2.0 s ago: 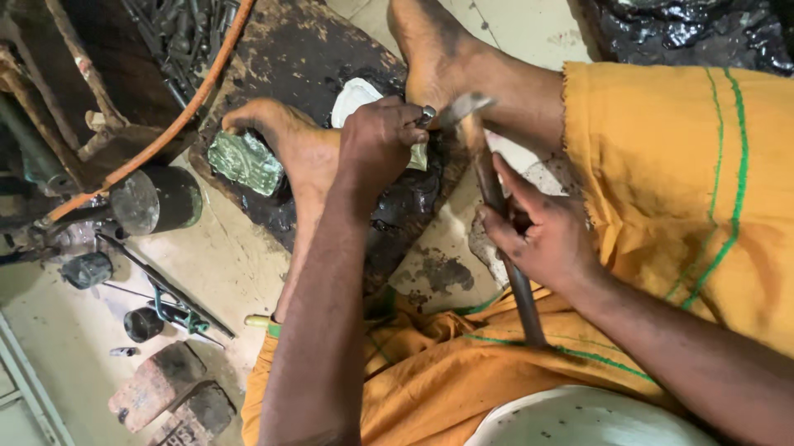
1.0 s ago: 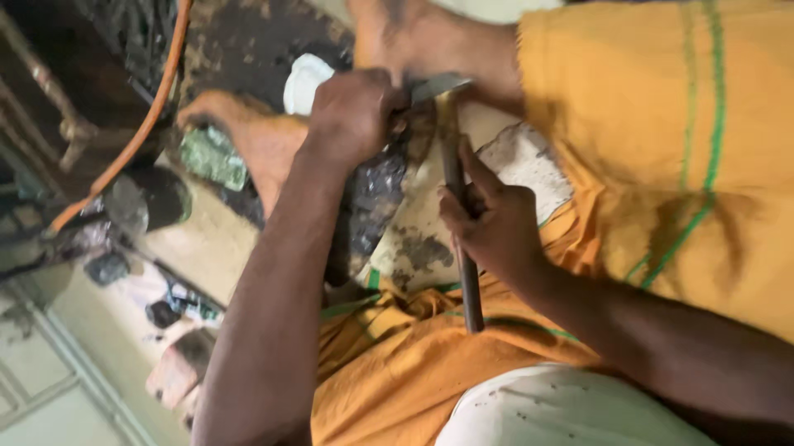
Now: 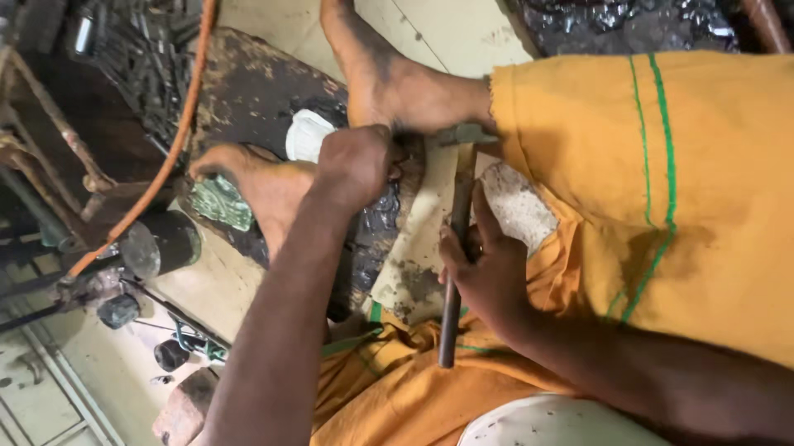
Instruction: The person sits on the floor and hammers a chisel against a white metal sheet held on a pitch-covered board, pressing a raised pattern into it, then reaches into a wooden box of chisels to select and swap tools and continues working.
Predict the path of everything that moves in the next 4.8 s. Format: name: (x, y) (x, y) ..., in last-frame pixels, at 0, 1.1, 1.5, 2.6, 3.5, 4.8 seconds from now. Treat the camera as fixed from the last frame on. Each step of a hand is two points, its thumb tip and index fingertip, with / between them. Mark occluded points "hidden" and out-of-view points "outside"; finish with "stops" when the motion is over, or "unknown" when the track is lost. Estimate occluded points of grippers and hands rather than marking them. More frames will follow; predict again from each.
wooden-handled hammer: (459, 229) (463, 186) (478, 123) (434, 116) (452, 138) (447, 133)
small steel chisel: hidden (452, 413) outside (432, 274) stops
left hand: (388, 163)/(379, 151) (470, 411)/(463, 412) outside/(459, 439) (370, 136)/(349, 115) (354, 113)/(368, 119) (342, 112)/(364, 124)
right hand: (438, 242)/(465, 180) (448, 195)/(455, 139) (463, 152)/(469, 66) (462, 131)/(433, 105) (481, 149)/(442, 130) (474, 147)/(439, 129)

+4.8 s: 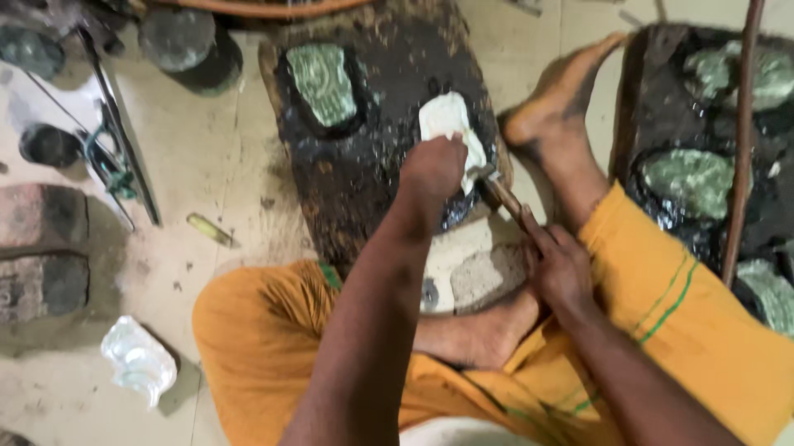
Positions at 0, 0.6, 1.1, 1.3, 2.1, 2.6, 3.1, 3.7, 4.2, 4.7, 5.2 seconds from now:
wooden-handled hammer: (521, 217) (519, 217) (521, 216) (518, 216) (546, 218) (552, 228) (545, 234) (456, 31) (477, 45) (526, 88) (493, 181)
pitch-covered wooden board: (382, 130) (382, 130) (382, 130) (382, 130) (382, 130) (381, 123) (372, 130) (379, 139) (394, 153) (390, 124) (380, 120)
left hand: (457, 138)/(452, 158) (463, 147)/(458, 157) (462, 148)/(457, 156) (460, 148)/(456, 156) (457, 167)/(452, 141) (421, 249)/(386, 181) (368, 257)/(356, 195) (358, 268)/(324, 184) (336, 262)/(328, 187) (264, 174)/(254, 130) (321, 181)/(298, 143)
right hand: (525, 240)/(523, 211) (524, 239)/(522, 209) (524, 241)/(521, 209) (520, 242)/(519, 211) (542, 228)/(554, 200) (533, 238)/(543, 214) (538, 250)/(546, 221) (477, 52)/(478, 36) (492, 76)/(496, 59) (538, 105)/(544, 80) (535, 212)/(536, 186)

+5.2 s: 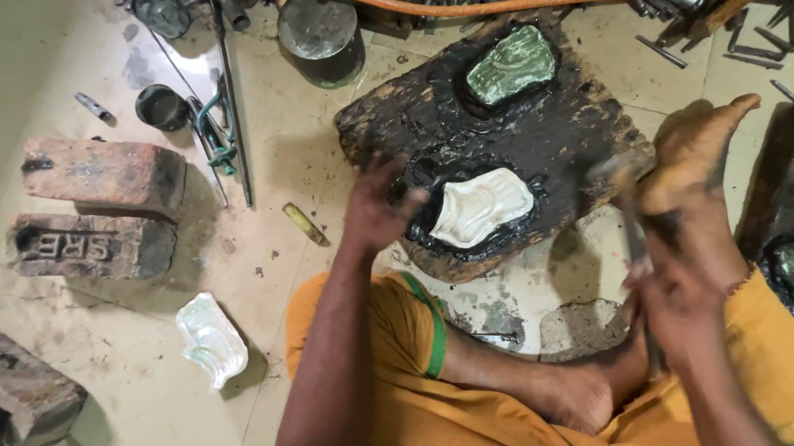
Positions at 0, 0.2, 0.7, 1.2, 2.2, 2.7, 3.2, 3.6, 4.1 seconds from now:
wooden-handled hammer: (636, 245) (587, 343) (562, 335) stops
white embossed metal sheet: (481, 207) (481, 207) (481, 207) (481, 207) (478, 212) (585, 148) (480, 214) (488, 204) (483, 208)
left hand: (422, 197)/(407, 154) (462, 226)/(451, 162) (468, 229)/(460, 146) (421, 147)/(401, 125) (421, 146)/(406, 130) (422, 145)/(408, 131) (419, 146)/(405, 133) (419, 149)/(407, 133) (443, 213)/(435, 167)
right hand: (643, 276)/(644, 247) (609, 367)/(598, 348) (591, 326)/(598, 289) (501, 223)/(501, 170) (492, 257)/(476, 174) (581, 195)/(601, 93) (493, 256)/(476, 172) (484, 232)/(484, 209) (553, 269)/(568, 235)

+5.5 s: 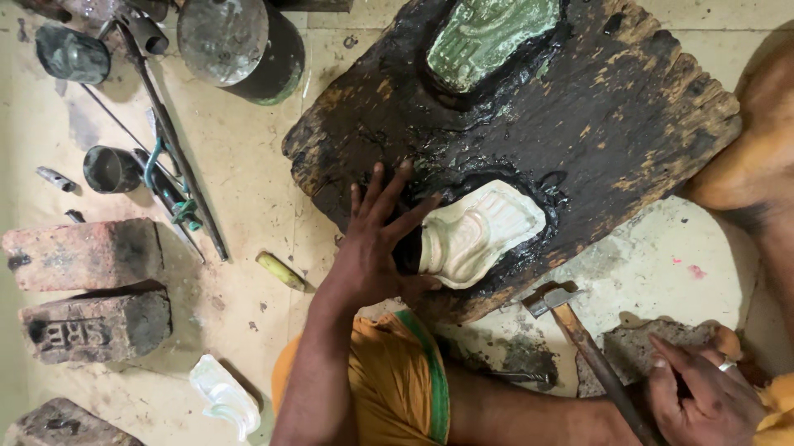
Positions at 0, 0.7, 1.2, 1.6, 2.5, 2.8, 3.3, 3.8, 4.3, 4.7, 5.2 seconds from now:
white embossed metal sheet: (480, 232) (513, 265) (481, 260) (481, 244) (481, 234) (480, 232) (484, 229) (487, 228) (473, 239) stops
left hand: (433, 285)/(435, 201) (444, 287)/(478, 254) (434, 299)/(432, 248) (448, 267)/(431, 226) (460, 285)/(432, 212) (461, 277)/(434, 202) (476, 265)/(457, 204) (482, 261)/(469, 200) (444, 243)/(423, 201) (544, 308)/(544, 304) (442, 275)/(441, 267)
right hand: (656, 357)/(657, 336) (674, 359)/(673, 340) (662, 376)/(649, 344) (666, 365)/(662, 347) (662, 374)/(659, 349) (663, 353)/(660, 333) (674, 339)/(666, 318) (675, 335)/(670, 321) (655, 311)/(650, 297) (634, 282)/(639, 272) (438, 258)/(447, 257)

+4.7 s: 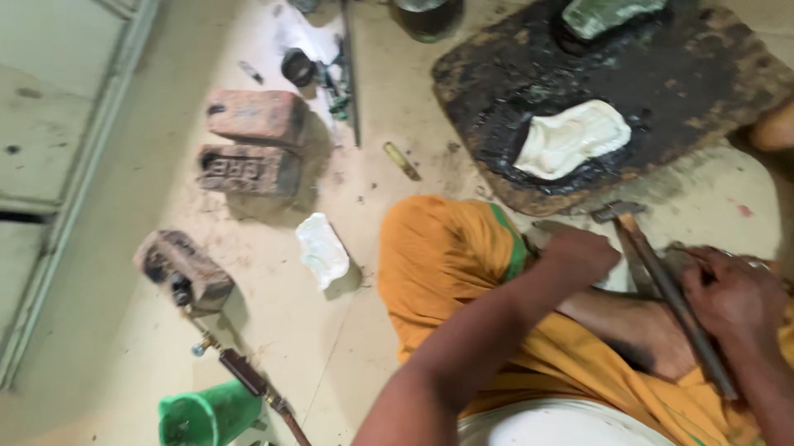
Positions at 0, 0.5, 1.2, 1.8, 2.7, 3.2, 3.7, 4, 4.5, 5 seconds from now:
wooden-handled hammer: (666, 291) (666, 291) (708, 289) (747, 286) (725, 265) (742, 131) (732, 95) (704, 134) (782, 76) (785, 101)
small steel chisel: hidden hidden hidden (505, 188) (604, 88) (599, 108) (602, 105) (602, 109) (607, 112) (617, 112)
left hand: (599, 266)/(598, 267) (528, 195)/(527, 192) (492, 161)/(488, 155) (518, 182)/(524, 169) (591, 115)/(595, 113) (583, 136)/(589, 138) (594, 131)/(601, 135) (595, 135)/(596, 142) (602, 140)/(605, 141) (608, 141)/(611, 140)
right hand: (686, 260)/(692, 256) (525, 186)/(531, 191) (560, 186)/(569, 184) (724, 302)/(720, 297) (702, 322)/(719, 302) (720, 195)/(737, 154) (731, 143)/(739, 114) (705, 181)/(718, 152) (750, 151)/(754, 136) (760, 178)/(773, 147)

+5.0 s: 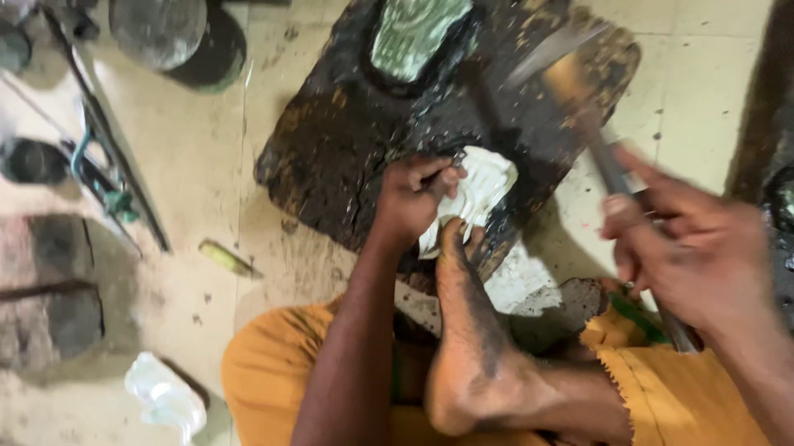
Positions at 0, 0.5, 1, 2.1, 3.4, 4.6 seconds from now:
wooden-handled hammer: (608, 167) (584, 213) (576, 236) (646, 154) (602, 176) (622, 243)
small steel chisel: (444, 168) (456, 170) (461, 175) (428, 163) (449, 166) (467, 189)
left hand: (454, 170)/(457, 166) (462, 180)/(466, 177) (465, 189)/(468, 184) (437, 168)/(445, 162) (448, 174)/(454, 172) (463, 199)/(472, 189)
right hand: (602, 215)/(606, 172) (586, 253)/(592, 199) (584, 273)/(594, 222) (630, 186)/(654, 129) (600, 225)/(600, 176) (601, 293)/(616, 246)

